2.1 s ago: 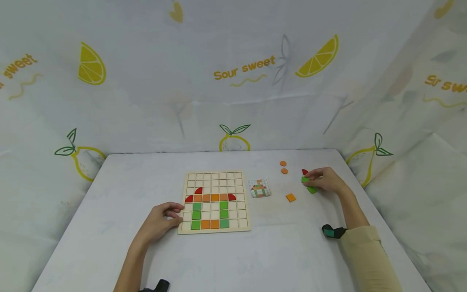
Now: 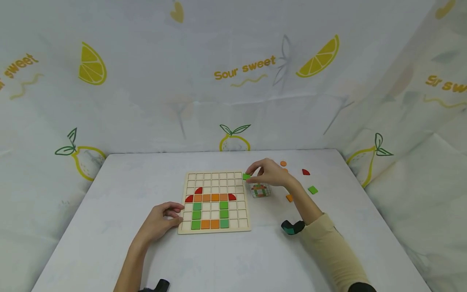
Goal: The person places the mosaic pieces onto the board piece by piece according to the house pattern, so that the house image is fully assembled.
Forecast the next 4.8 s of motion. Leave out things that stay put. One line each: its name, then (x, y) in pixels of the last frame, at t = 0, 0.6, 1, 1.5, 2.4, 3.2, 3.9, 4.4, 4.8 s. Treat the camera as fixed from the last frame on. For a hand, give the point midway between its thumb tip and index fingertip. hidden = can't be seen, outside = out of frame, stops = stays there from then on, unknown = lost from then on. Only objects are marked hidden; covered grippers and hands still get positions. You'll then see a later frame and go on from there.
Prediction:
green square tile: (247, 176) (216, 185) (207, 190) stops
right hand: (252, 180) (222, 188) (212, 192) (212, 191) (251, 180) (310, 185) (318, 191) stops

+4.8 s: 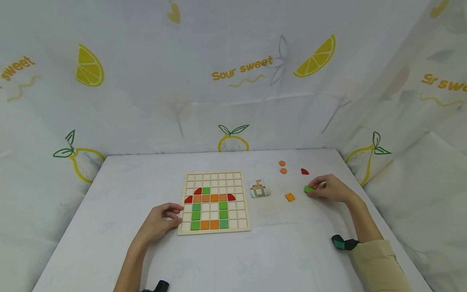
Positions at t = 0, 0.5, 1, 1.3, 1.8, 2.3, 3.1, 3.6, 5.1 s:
green square tile: (308, 189) (287, 184) (251, 184) (235, 184) (217, 190) stops
right hand: (314, 192) (294, 187) (257, 187) (241, 187) (222, 193) (220, 192) (235, 182) (275, 171) (309, 172)

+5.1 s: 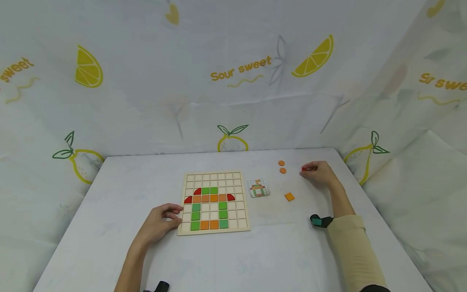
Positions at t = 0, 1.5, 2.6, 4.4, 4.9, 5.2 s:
red quarter-circle tile: (304, 170) (236, 175) (221, 190) stops
right hand: (309, 171) (239, 180) (229, 190) (297, 198) stops

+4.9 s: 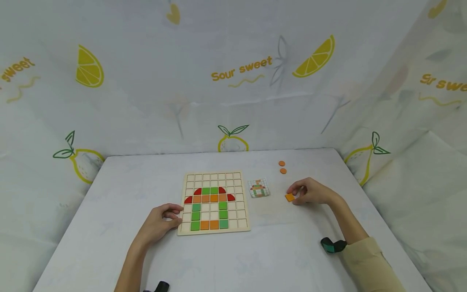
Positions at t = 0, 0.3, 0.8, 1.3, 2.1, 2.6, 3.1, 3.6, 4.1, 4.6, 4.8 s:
orange square tile: (290, 197) (290, 198) (288, 198) (272, 186) (225, 183) (214, 184) stops
right hand: (297, 200) (297, 200) (296, 201) (280, 189) (231, 185) (219, 185) (220, 185) (231, 176) (261, 166) (285, 166) (289, 170)

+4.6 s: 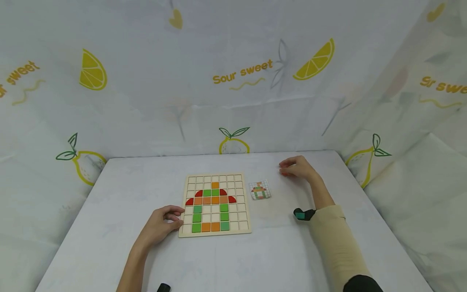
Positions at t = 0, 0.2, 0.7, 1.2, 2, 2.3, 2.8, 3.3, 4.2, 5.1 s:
orange round tile: (284, 173) (284, 173) (284, 173) (283, 173) (254, 166) (243, 167) (223, 177) (216, 178) stops
right hand: (286, 168) (290, 172) (290, 174) (288, 174) (259, 170) (247, 170) (227, 179) (221, 179) (253, 162) (287, 166)

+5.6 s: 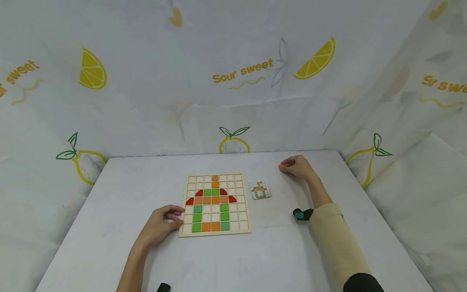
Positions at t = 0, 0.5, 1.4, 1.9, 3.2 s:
orange round tile: (282, 167) (281, 168) (248, 167) (229, 175) (222, 178)
right hand: (287, 167) (286, 169) (253, 169) (233, 177) (228, 179)

